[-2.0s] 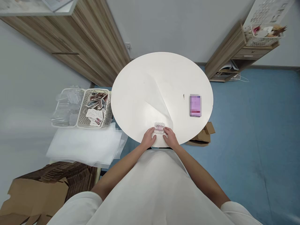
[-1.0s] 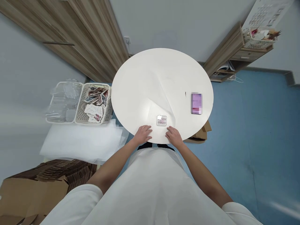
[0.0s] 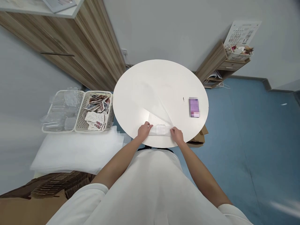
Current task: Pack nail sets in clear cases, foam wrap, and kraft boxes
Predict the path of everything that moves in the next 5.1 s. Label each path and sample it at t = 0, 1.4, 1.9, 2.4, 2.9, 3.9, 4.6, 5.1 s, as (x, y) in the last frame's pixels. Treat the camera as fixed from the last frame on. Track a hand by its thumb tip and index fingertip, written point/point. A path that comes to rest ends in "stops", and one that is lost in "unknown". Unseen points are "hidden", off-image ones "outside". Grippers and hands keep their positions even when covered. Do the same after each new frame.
white foam wrap sheet: (154, 114) (154, 120) (153, 119) (154, 120) (152, 119) (157, 114) (159, 120) (159, 126)
left hand: (152, 125)/(150, 126) (159, 137)/(160, 134) (154, 129)/(155, 126) (153, 132)/(159, 125) (157, 140)/(160, 130) (158, 124)/(158, 121) (158, 132)/(160, 123) (156, 137)/(158, 133)
right hand: (172, 130)/(172, 133) (164, 138)/(165, 137) (166, 131)/(165, 128) (167, 131)/(162, 127) (165, 141)/(160, 128) (167, 119)/(166, 117) (164, 132)/(161, 125) (163, 137)/(161, 133)

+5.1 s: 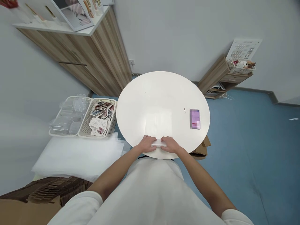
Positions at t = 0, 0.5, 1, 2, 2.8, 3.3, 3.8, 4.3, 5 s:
white foam wrap sheet: (158, 136) (157, 130) (157, 129) (158, 130) (159, 127) (160, 127) (161, 130) (159, 134) (155, 134)
left hand: (155, 147)/(157, 143) (151, 134)/(150, 136) (147, 128)/(145, 124) (152, 133)/(152, 132) (148, 130)/(147, 130) (158, 137)/(162, 131) (160, 142)/(161, 132) (157, 147)/(159, 137) (151, 139)/(149, 137)
right hand: (162, 147)/(161, 143) (164, 132)/(163, 134) (168, 133)/(168, 127) (164, 133)/(163, 133) (169, 128)/(169, 127) (168, 128)/(173, 124) (169, 134)/(171, 136) (164, 139)/(164, 137) (161, 142)/(160, 138)

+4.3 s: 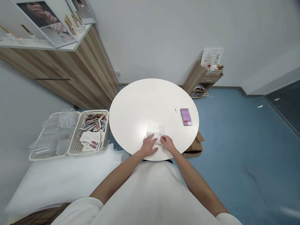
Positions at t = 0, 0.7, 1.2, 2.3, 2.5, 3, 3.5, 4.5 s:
white foam wrap sheet: (157, 136) (152, 137) (155, 137) (157, 135) (156, 136) (157, 137) (156, 133) (137, 128)
left hand: (157, 149)/(157, 140) (149, 143)/(147, 142) (154, 142)/(153, 142) (157, 145)/(157, 138) (156, 151)/(156, 138) (154, 142)/(156, 138) (153, 134)/(150, 131) (132, 135)/(131, 130)
right hand: (162, 140)/(161, 139) (159, 144)/(158, 140) (158, 144)/(157, 141) (161, 149)/(154, 138) (161, 148)/(154, 138) (159, 143)/(157, 139) (159, 132)/(161, 129) (139, 136)/(142, 128)

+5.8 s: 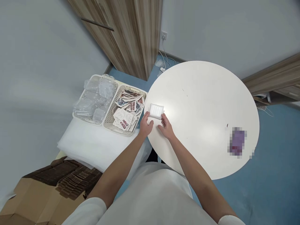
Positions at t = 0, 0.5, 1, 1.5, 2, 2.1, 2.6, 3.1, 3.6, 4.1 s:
kraft cardboard mailer box: (37, 204) (37, 204) (37, 204) (37, 204) (45, 216) (44, 218) outside outside outside (141, 170)
left hand: (152, 121)/(150, 112) (157, 142)/(156, 133) (143, 175)/(144, 164) (80, 224)/(78, 210) outside/(78, 220) outside/(79, 221) outside outside outside (118, 192)/(119, 181)
right hand: (159, 125)/(162, 114) (170, 147)/(169, 134) (161, 159)/(158, 153) (97, 197)/(88, 190) (76, 195)/(74, 193) (68, 199)/(68, 196) (65, 224)/(78, 208) (57, 213)/(63, 197) outside/(53, 208) (186, 186)/(182, 164)

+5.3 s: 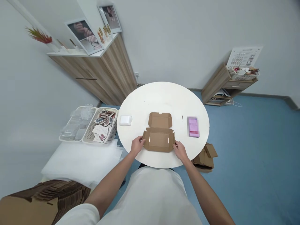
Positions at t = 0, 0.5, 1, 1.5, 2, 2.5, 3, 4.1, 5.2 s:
kraft cardboard mailer box: (159, 133) (158, 131) (160, 130) (158, 132) (154, 136) (153, 137) stops
left hand: (145, 139)/(145, 138) (149, 153)/(149, 146) (149, 148)/(153, 144) (150, 143)/(155, 132) (148, 149)/(153, 135) (139, 147)/(134, 137) (140, 146)/(140, 139) (140, 145)/(141, 140) (147, 155)/(145, 135)
right hand: (175, 145)/(172, 145) (174, 136)/(178, 131) (172, 125)/(172, 122) (172, 131)/(170, 128) (161, 155)/(160, 136) (162, 154)/(160, 138) (160, 156)/(159, 139) (156, 160)/(157, 139) (162, 148)/(165, 144)

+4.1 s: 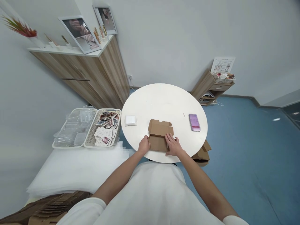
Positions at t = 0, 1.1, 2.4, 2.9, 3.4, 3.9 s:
white foam wrap sheet: (130, 121) (130, 121) (130, 121) (130, 121) (131, 122) (137, 122)
kraft cardboard mailer box: (160, 136) (161, 136) (167, 127) stops
left hand: (148, 143)/(148, 139) (157, 152)/(153, 133) (161, 138)/(160, 133) (151, 136)/(148, 132) (128, 124)/(122, 123) (132, 126)/(132, 123)
right hand: (166, 156)/(165, 136) (170, 143)/(172, 140) (179, 138)/(177, 133) (178, 136)/(180, 129) (137, 123)/(140, 121) (140, 124)/(142, 121)

